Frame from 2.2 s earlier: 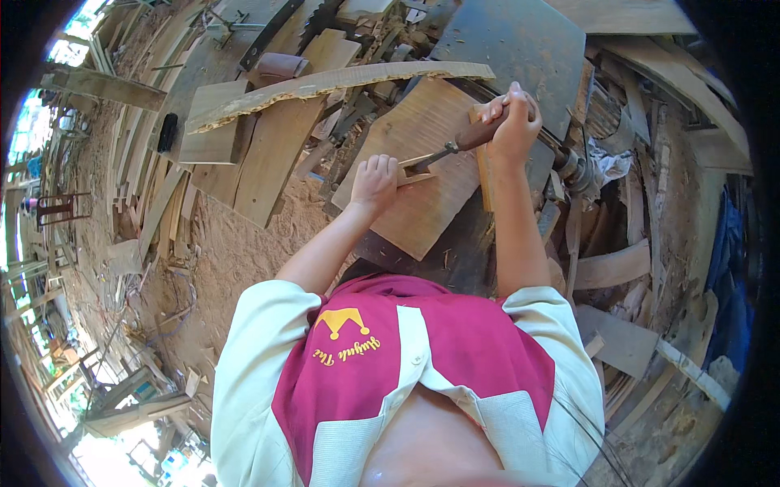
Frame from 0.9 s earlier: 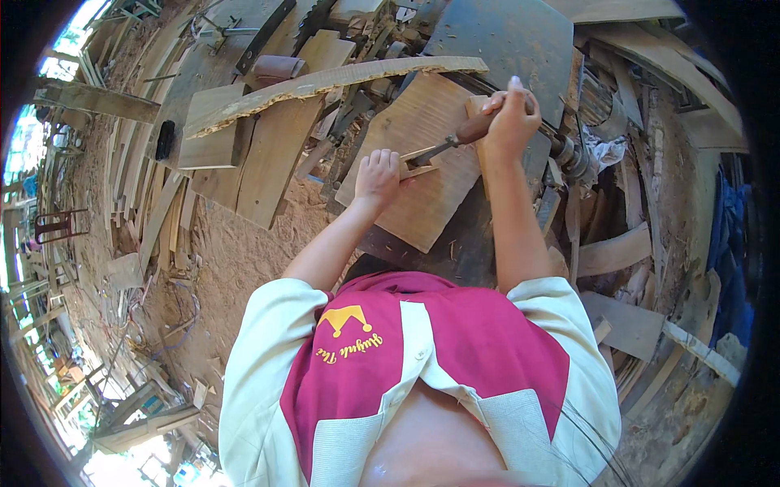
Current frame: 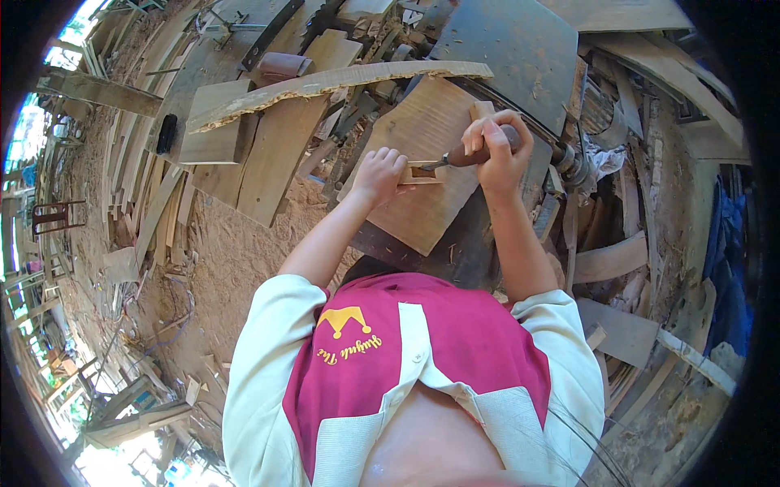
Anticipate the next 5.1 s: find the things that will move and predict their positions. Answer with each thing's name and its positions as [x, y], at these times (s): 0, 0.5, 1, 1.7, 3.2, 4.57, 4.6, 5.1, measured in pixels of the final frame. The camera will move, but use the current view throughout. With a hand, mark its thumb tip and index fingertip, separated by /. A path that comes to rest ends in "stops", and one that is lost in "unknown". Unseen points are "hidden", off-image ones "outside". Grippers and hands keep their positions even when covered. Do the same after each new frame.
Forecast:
wood-handled chisel: [459, 157] [450, 165] [448, 155] [450, 133] [453, 139] [465, 162] [467, 160] [485, 160]
left hand: [410, 188]/[401, 165] [411, 189]/[402, 164] [411, 189]/[402, 165] [408, 190]/[402, 166] [411, 187]/[402, 160] [422, 182]/[403, 166] stops
right hand: [486, 123]/[484, 133] [473, 141]/[475, 150] [444, 151]/[448, 152] [463, 81]/[462, 93] [441, 132]/[447, 133] [496, 128]/[491, 140] [500, 128]/[494, 140] [545, 125]/[536, 138]

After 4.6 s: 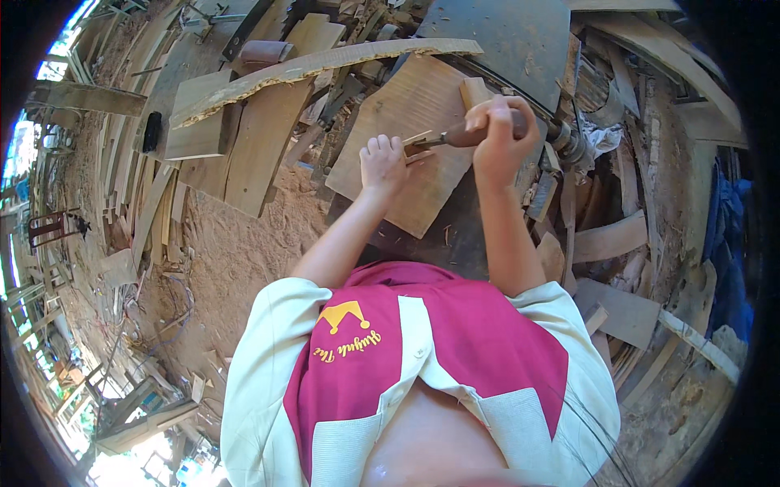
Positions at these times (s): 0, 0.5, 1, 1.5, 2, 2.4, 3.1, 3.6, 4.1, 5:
wood-handled chisel: [457, 136] [477, 136] [486, 131] [485, 137] [444, 128] [447, 97] [475, 125] [446, 149] [456, 143] [463, 144]
small wooden block with mortise: [408, 150] [409, 148] [408, 148] [411, 160] [407, 150] [407, 153] [404, 150] [404, 150] [384, 159] [384, 159]
rectangular wooden mallet block: [477, 97] [477, 97] [477, 97] [477, 97] [477, 97] [477, 97] [477, 97] [477, 97] [477, 97] [562, 109]
left hand: [414, 163]/[394, 148] [418, 160]/[395, 145] [413, 168]/[394, 143] [415, 175]/[401, 149] [408, 159]/[395, 145] [411, 167]/[396, 147] [409, 166]/[393, 145] [410, 167]/[395, 144] [444, 166]/[436, 123] [480, 152]/[470, 136]
right hand: [490, 102]/[485, 115] [539, 98]/[530, 112] [547, 96]/[541, 109] [547, 98]/[539, 108] [478, 79]/[479, 96] [477, 25]/[476, 41] [547, 96]/[536, 107] [474, 139]/[474, 146] [444, 147]/[449, 138] [542, 150]/[549, 126]

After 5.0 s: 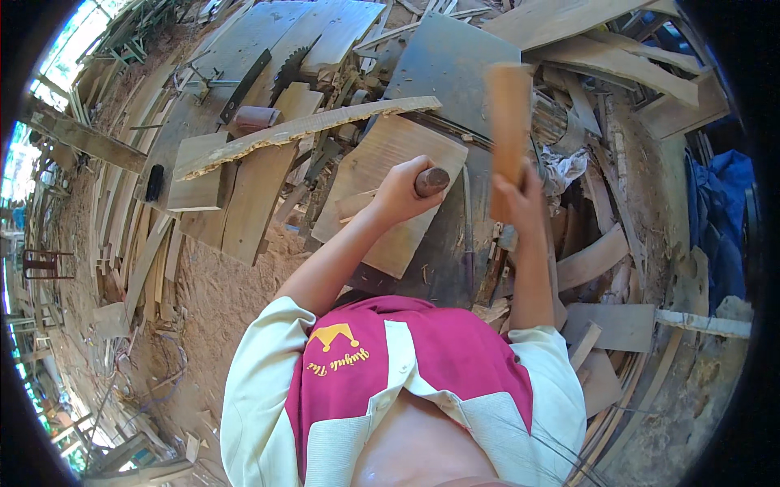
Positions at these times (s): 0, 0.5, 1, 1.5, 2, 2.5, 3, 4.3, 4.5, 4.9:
wood-handled chisel: [427, 184] [438, 186] [430, 178] [425, 159] [422, 161] [397, 156] [408, 139] [413, 155] [424, 154] [437, 162]
small wooden block with mortise: [362, 205] [362, 205] [362, 205] [362, 205] [362, 205] [382, 200] stops
rectangular wooden mallet block: [509, 140] [629, 208] [469, 175] [455, 192] [440, 198] stops
left hand: [442, 189]/[432, 177] [452, 192]/[443, 178] [454, 186]/[441, 170] [449, 171]/[436, 157] [440, 179]/[435, 160] [389, 213]/[368, 198] stops
right hand: [496, 178]/[501, 157] [587, 230]/[582, 182] [484, 218]/[491, 189] [445, 207]/[468, 201] [419, 150]/[415, 128] [394, 109]/[399, 123] [411, 76]/[414, 90] [427, 101]/[431, 114] [453, 99]/[452, 113] [476, 110]/[471, 123]

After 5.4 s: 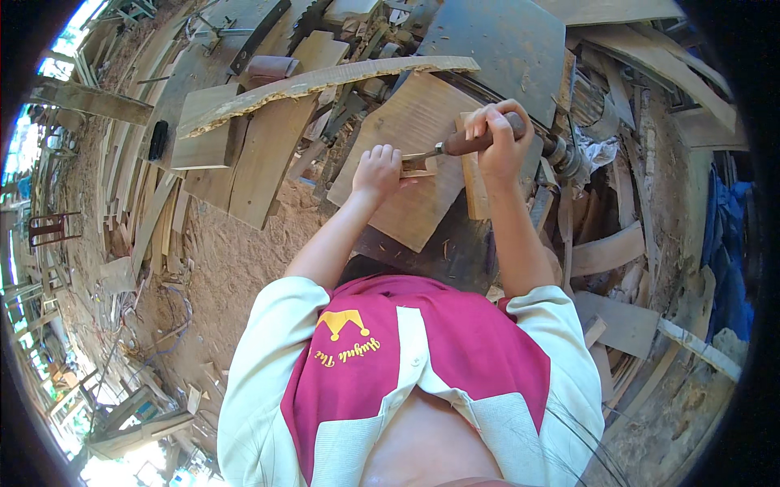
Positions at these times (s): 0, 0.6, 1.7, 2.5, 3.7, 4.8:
wood-handled chisel: [452, 146] [432, 124] [441, 126] [454, 108] [507, 163] [266, 63]
small wooden block with mortise: [407, 167] [407, 165] [405, 162] [404, 163] [340, 155] [257, 157]
left hand: [415, 182]/[395, 160] [413, 181]/[393, 160] [409, 177]/[390, 158] [411, 177]/[390, 157] [341, 137]/[350, 153] [275, 165]/[250, 154]
right hand: [485, 114]/[486, 121] [422, 93]/[430, 99] [414, 131]/[421, 129] [475, 49]/[473, 59] [565, 161]/[556, 167] [327, 36]/[312, 41]

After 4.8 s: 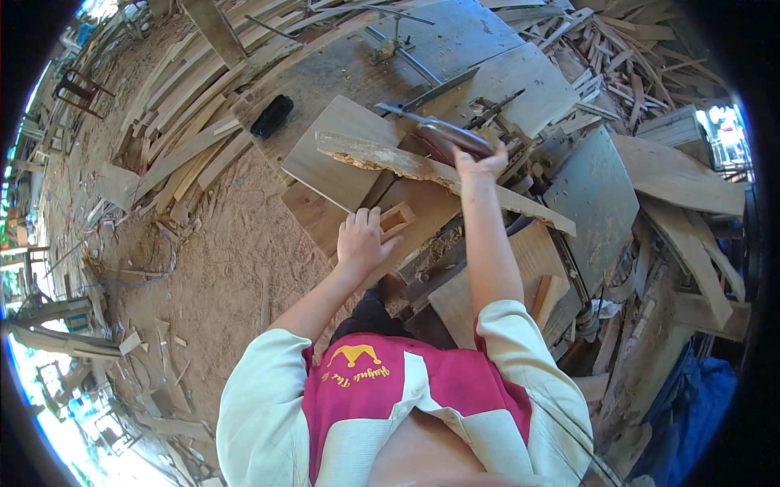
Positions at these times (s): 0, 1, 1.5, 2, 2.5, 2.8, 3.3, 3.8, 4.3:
wood-handled chisel: [436, 129] [411, 126] stops
rectangular wooden mallet block: [545, 304] [545, 304] [541, 313] [553, 316] [547, 323] [536, 331] [523, 336] stops
long rough-edged wooden strip: [445, 175] [466, 184] [466, 182] [479, 238] [495, 253] [487, 276] [472, 286] [440, 273] [430, 248]
left hand: [397, 238]/[376, 211] [365, 180]/[364, 140] [362, 195]/[352, 169] [383, 271]/[373, 245] [374, 281]/[372, 259] [383, 280]/[382, 255] [373, 281]/[376, 254] [352, 215]/[358, 188] [338, 175]/[350, 147]
right hand: [498, 143]/[485, 138] [530, 284]/[524, 283] [528, 321]/[542, 320] [534, 322]/[549, 321] [525, 331]/[544, 330] [509, 331]/[533, 332] [497, 336]/[518, 336] [495, 365]/[506, 369] [509, 367]/[519, 368]

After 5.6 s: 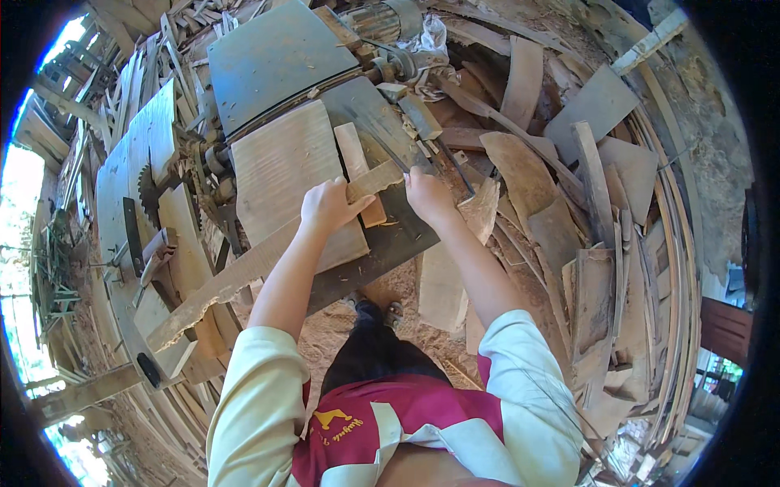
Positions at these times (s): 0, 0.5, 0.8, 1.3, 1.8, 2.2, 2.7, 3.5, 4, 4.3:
long metal file with dark handle: [392, 156] [395, 161] [431, 211] [409, 186] [399, 171] [428, 210] [400, 172] [415, 190] [384, 152] [423, 205]
right hand: [406, 176]/[414, 182] [421, 195]/[428, 201] [457, 248]/[464, 253] [439, 221]/[445, 228] [428, 208]/[436, 215] [457, 252]/[464, 253] [430, 206]/[438, 212] [442, 226]/[449, 232] [415, 186]/[424, 194] [455, 248]/[462, 251]

